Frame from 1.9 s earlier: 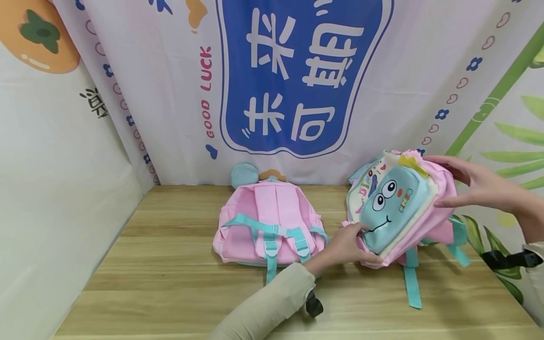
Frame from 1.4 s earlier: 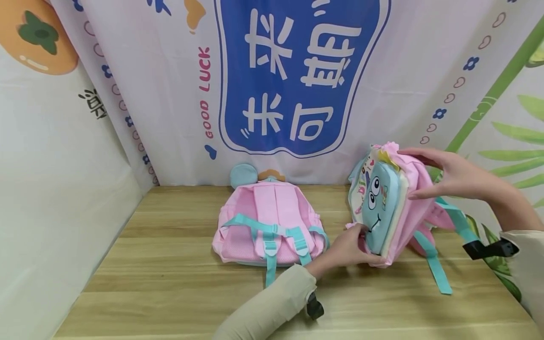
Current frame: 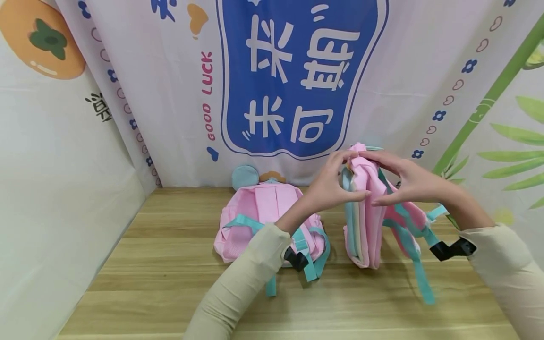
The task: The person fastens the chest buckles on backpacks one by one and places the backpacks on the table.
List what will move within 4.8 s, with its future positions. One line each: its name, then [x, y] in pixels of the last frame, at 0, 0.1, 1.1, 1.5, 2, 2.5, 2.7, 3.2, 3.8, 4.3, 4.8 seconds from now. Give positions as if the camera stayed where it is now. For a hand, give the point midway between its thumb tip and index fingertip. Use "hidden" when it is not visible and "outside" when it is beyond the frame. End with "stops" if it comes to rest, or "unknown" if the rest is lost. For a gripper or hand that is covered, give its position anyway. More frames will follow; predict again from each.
pink backpack with teal cartoon-face pocket: [369, 208] [369, 208] [358, 207] [355, 208] [352, 208] [345, 209] [342, 210] [344, 218] [351, 223] [362, 225] [371, 227]
left hand: [356, 175] [355, 175] [343, 179] [338, 179] [331, 181] [317, 181] [311, 182] [307, 190] [312, 202] [322, 212] [331, 221]
right hand: [358, 179] [357, 179] [359, 190] [365, 202] [367, 216] [360, 225] [359, 228] [364, 236] [377, 241] [391, 242] [403, 243]

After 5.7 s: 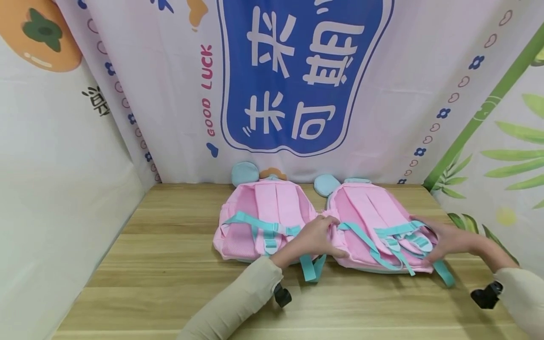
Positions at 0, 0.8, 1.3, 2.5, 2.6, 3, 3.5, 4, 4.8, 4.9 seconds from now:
pink backpack with teal cartoon-face pocket: [377, 227] [366, 225] stops
left hand: [336, 239] [327, 239] [326, 238] [386, 228] [385, 228] [386, 229] [392, 221] [376, 209] [348, 221] [347, 221]
right hand: [407, 236] [394, 234] stops

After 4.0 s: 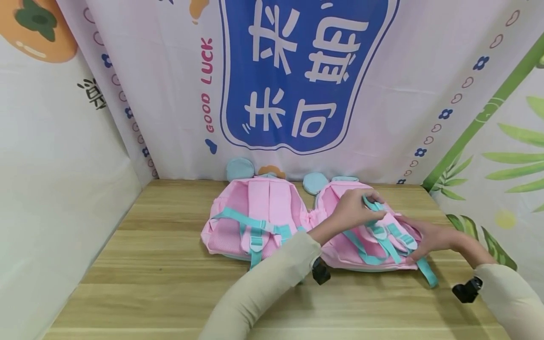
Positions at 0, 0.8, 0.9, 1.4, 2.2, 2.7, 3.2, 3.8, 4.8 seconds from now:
left hand: [376, 209] [348, 221] [347, 221] [345, 224] [342, 224] [343, 226] [345, 229] [347, 230] [353, 220]
right hand: [393, 236] [394, 237] [394, 235] [382, 227] [373, 236] [372, 237] [374, 235] [376, 232] [376, 218]

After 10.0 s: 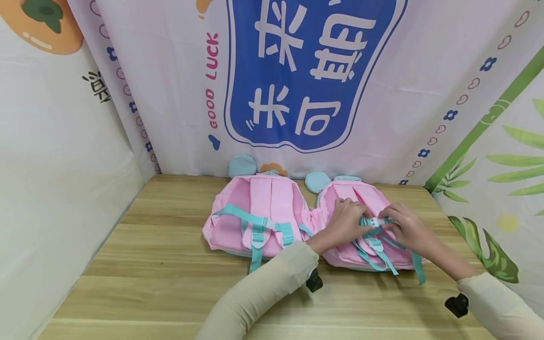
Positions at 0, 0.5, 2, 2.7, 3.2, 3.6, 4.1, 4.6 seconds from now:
left hand: [364, 223] [364, 223] [367, 223] [360, 225] [359, 228] [357, 230] stops
right hand: [374, 222] [374, 222] [374, 222] [371, 224] [371, 226] [370, 229] stops

